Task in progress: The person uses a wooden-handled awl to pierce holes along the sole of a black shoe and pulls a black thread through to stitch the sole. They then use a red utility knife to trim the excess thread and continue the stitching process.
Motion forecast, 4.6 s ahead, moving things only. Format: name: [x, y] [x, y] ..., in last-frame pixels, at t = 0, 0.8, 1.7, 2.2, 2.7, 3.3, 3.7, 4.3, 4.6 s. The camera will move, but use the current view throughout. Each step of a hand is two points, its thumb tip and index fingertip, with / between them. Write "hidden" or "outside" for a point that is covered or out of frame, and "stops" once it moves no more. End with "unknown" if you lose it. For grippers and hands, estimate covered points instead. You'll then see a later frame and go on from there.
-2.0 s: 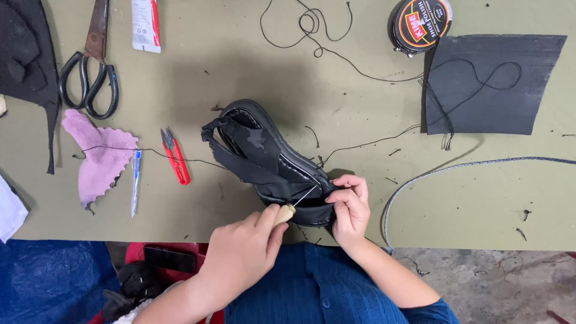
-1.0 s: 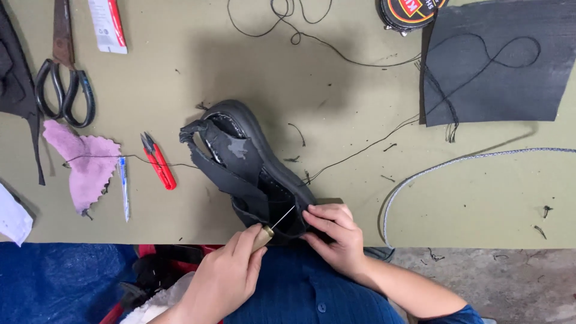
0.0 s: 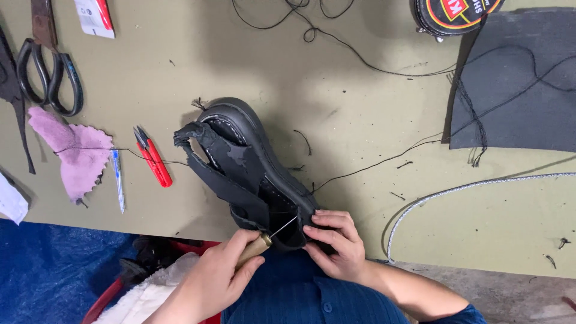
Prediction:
wooden-handled awl: [261, 243] [255, 242] [244, 238] [130, 198] [186, 220] [242, 238] [244, 238] [254, 238] [256, 236]
left hand: [261, 261]/[260, 242] [252, 261]/[251, 238] [265, 241]/[252, 248] [160, 204]/[142, 199] [172, 241]/[174, 227] [238, 252]/[223, 252] [239, 254]/[225, 252] [251, 254]/[236, 251] [254, 251]/[242, 248]
right hand: [303, 243]/[307, 229] [308, 236]/[298, 235] [305, 237]/[296, 231] [306, 236]/[297, 231] [306, 240]/[296, 234] [302, 239]/[293, 234] [302, 239]/[292, 233] [303, 238]/[312, 216] [302, 234]/[305, 216]

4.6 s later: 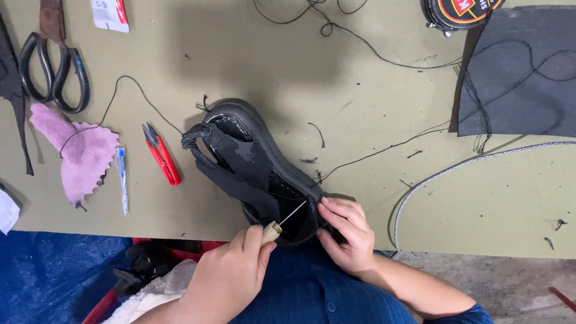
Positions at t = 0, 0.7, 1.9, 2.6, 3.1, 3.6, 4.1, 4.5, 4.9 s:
black sandal: [255, 171] [255, 164] [259, 159] [275, 169] [255, 184] [259, 183] [260, 180] [263, 178] [253, 180]
wooden-handled awl: [273, 230] [278, 224] [295, 209] [285, 218] [264, 231] [270, 229] [277, 228] [280, 226] [287, 220]
long black thread: [401, 65] [401, 65] [401, 65] [401, 65] [390, 185] [379, 138] [370, 135] [372, 137] [377, 131]
left hand: [271, 246]/[259, 243] [277, 238]/[264, 238] [296, 222]/[279, 225] [279, 232]/[279, 219] [256, 242]/[264, 228] [262, 239]/[265, 226] [270, 242]/[273, 229] [273, 240]/[276, 226] [281, 236]/[285, 219]
right hand: [318, 227]/[322, 208] [320, 223]/[322, 203] [324, 221]/[325, 201] [387, 218]/[375, 195] [372, 201]/[370, 215] [363, 171]/[351, 169] [319, 218]/[319, 203] [314, 235]/[315, 208] [329, 217]/[323, 211]

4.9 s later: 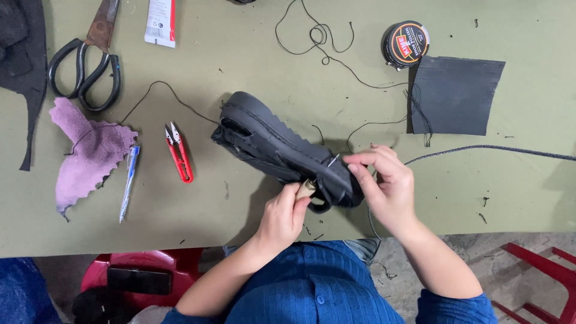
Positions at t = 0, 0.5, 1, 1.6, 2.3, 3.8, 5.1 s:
black sandal: [284, 149] [288, 142] [292, 139] [276, 147] [272, 149] [298, 133] [307, 132]
wooden-handled awl: [308, 187] [319, 181] [323, 180] [307, 188] [301, 191] [281, 201] [301, 207]
long black thread: [364, 125] [370, 120] [376, 120] [372, 120] [375, 127] [385, 84] [385, 79]
left hand: [306, 199]/[304, 191] [319, 193]/[314, 183] [316, 191]/[320, 187] [307, 202]/[298, 188] [300, 200]/[302, 206] [284, 213]/[279, 202] [304, 218]/[289, 221]
right hand: [351, 165]/[347, 161] [360, 167]/[353, 154] [342, 167]/[355, 150] [330, 171]/[341, 154] [325, 170]/[334, 157] [346, 168]/[342, 155] [341, 186]/[330, 192]

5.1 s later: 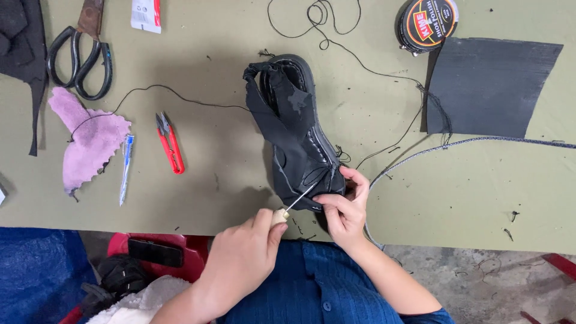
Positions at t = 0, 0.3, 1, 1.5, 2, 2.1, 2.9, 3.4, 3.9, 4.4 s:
black sandal: [295, 133] [295, 134] [294, 135] [294, 133] [293, 134] [293, 134] [294, 134] [296, 135] [296, 138] [307, 154]
wooden-handled awl: [282, 215] [279, 214] [282, 195] [283, 192] [282, 191] [282, 191] [285, 188] [178, 213] [254, 151] [326, 94]
long black thread: [387, 76] [387, 76] [387, 76] [387, 76] [388, 77] [388, 76] [388, 77] [394, 81] [389, 74] [411, 131]
left hand: [283, 227]/[267, 229] [277, 225]/[261, 229] [282, 206]/[273, 206] [282, 203]/[271, 203] [280, 202]/[269, 206] [281, 201]/[270, 205] [286, 198]/[274, 201] [181, 224]/[189, 198] outside [319, 98]/[327, 76]
right hand: [327, 196]/[316, 201] [325, 198]/[312, 203] [326, 196]/[313, 188] [323, 193]/[320, 167] [334, 188]/[323, 162] [336, 184]/[323, 162] [327, 174]/[324, 161] [325, 180]/[324, 176] [350, 176]/[353, 154] [349, 185]/[358, 184]

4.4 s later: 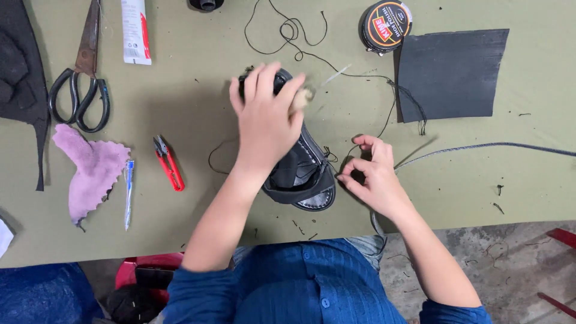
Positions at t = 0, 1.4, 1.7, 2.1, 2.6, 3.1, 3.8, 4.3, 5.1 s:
black sandal: [295, 155] [276, 163] [274, 163] [275, 164] [281, 164] [283, 162] [286, 163] stops
wooden-handled awl: [303, 96] [271, 105] [268, 109] [269, 111] [275, 110] [277, 107] [281, 107] [279, 107] [288, 104]
long black thread: [387, 121] [372, 155] [386, 143] [390, 143] [376, 138] [348, 114] [346, 114] [349, 115] [350, 117]
left hand: [298, 101]/[302, 80] [266, 107]/[271, 94] [263, 112]/[270, 101] [265, 114]/[270, 102] [270, 111]/[275, 100] [274, 111]/[275, 100] [277, 112]/[278, 100] [276, 112]/[278, 101] [281, 110]/[282, 101]
right hand: [339, 178]/[347, 177] [457, 219]/[453, 236] [548, 240]/[535, 258] [575, 275]/[564, 276] [536, 214]/[531, 206] [334, 179]/[335, 170] [329, 178]/[332, 175] [332, 168]/[327, 178] [329, 178]/[331, 176]

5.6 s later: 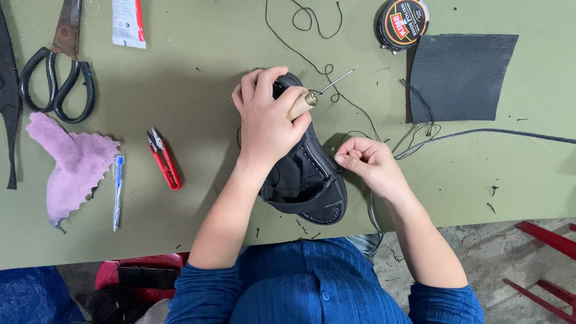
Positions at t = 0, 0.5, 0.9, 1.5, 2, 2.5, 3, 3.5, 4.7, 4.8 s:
black sandal: [301, 158] [301, 158] [301, 158] [301, 158] [301, 159] [301, 161] [301, 167] [279, 175] [264, 171] [265, 171]
wooden-handled awl: [307, 101] [308, 101] [307, 101] [307, 101] [307, 103] [304, 105] [283, 109] [230, 161] [286, 211] [287, 213]
left hand: [298, 106]/[300, 96] [298, 106]/[300, 96] [297, 107]/[300, 96] [298, 106]/[299, 97] [298, 107]/[300, 97] [296, 110]/[299, 99] [279, 118]/[282, 104] [247, 157]/[232, 140] [282, 219]/[278, 227] [282, 220]/[278, 230]
right hand: [338, 161]/[336, 160] [349, 176]/[348, 174] [343, 176]/[341, 174] [352, 180]/[347, 178] [346, 179]/[345, 177] [341, 175]/[342, 172] [342, 175]/[340, 172] [346, 184]/[345, 190] [329, 187]/[330, 188] [329, 187]/[330, 187]

